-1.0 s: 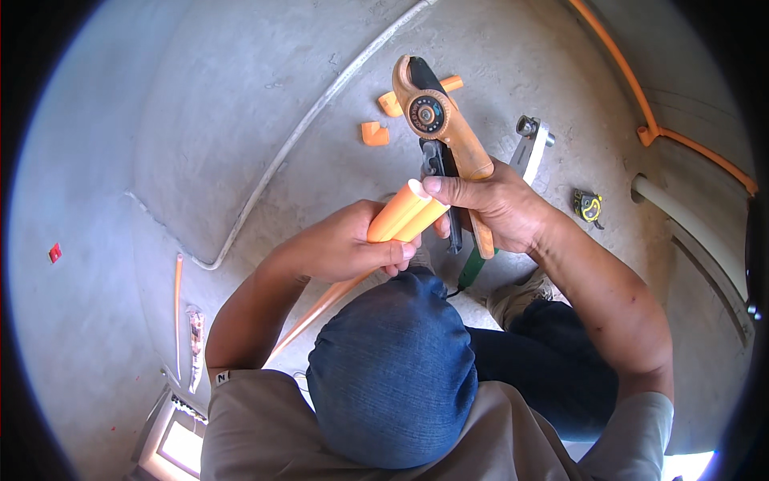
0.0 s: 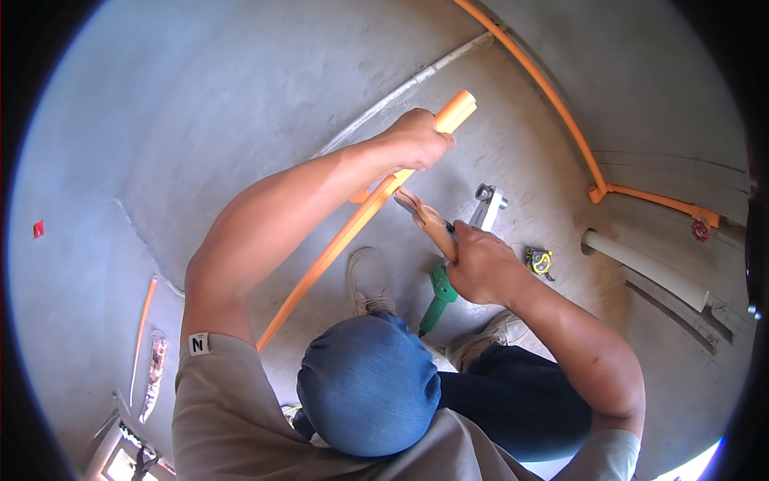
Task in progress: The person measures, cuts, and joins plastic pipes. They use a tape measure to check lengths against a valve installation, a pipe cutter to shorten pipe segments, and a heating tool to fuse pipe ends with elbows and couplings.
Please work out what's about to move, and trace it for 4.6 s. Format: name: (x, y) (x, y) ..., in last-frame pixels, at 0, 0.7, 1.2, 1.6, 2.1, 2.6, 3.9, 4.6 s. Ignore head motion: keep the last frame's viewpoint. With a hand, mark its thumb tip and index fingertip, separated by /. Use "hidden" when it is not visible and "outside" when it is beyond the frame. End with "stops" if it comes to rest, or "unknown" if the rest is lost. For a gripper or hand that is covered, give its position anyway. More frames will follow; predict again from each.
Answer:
orange and black pipe cutter: (433, 225) (429, 208) (429, 208) (431, 212) (425, 223) (372, 204) (463, 205) (537, 319)
long orange pipe: (335, 247) (332, 254) (333, 252) (338, 254) (337, 262) (296, 252) (309, 210) (309, 210)
short orange pipe pieces: (447, 121) (446, 121) (445, 123) (443, 127) (436, 136) (362, 122) (287, 220) (352, 197)
left hand: (450, 136)/(433, 148) (450, 134)/(433, 143) (455, 140)/(431, 140) (457, 141)/(435, 150) (448, 150)/(431, 160) (388, 125)/(377, 133) (290, 235)/(290, 223) (349, 200)/(348, 186)
right hand: (460, 261)/(464, 242) (448, 235)/(451, 226) (444, 230)/(449, 227) (444, 237)/(452, 226) (447, 251)/(445, 241) (398, 228)/(395, 222) (489, 240)/(482, 201) (524, 331)/(543, 328)

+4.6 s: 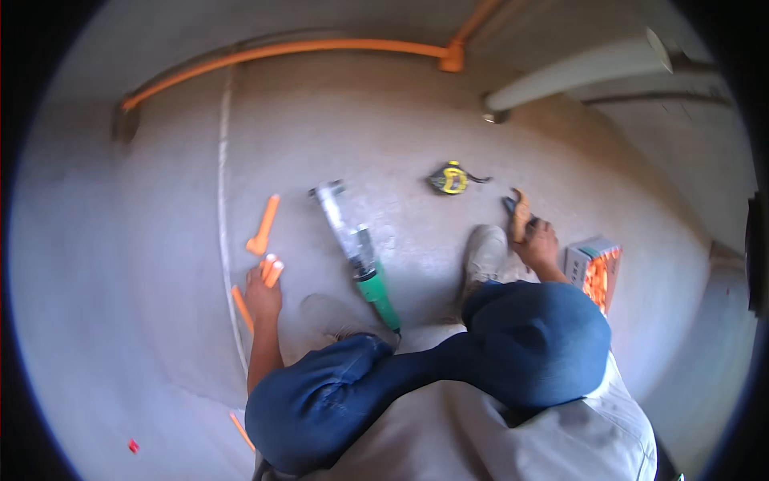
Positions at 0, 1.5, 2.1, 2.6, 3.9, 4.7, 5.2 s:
short orange pipe pieces: (272, 271) (372, 242) (431, 213) (437, 143) (275, 292) (298, 262) (291, 277)
orange elbow fitting: hidden hidden hidden hidden (373, 136) (300, 176) (299, 178)
orange elbow fitting: hidden hidden hidden hidden (385, 137) (306, 168) (348, 124)
left hand: (272, 275)/(262, 267) (371, 251)/(370, 232) (439, 232)/(434, 217) (444, 180)/(426, 168) (286, 291)/(284, 289) (304, 259)/(295, 254) (293, 280)/(285, 275)
right hand: (517, 239)/(535, 221) (616, 273)/(620, 267) (579, 277)/(578, 274) (573, 263)/(577, 266) (379, 146)/(377, 124) (307, 173)/(300, 159) (342, 136)/(346, 124)

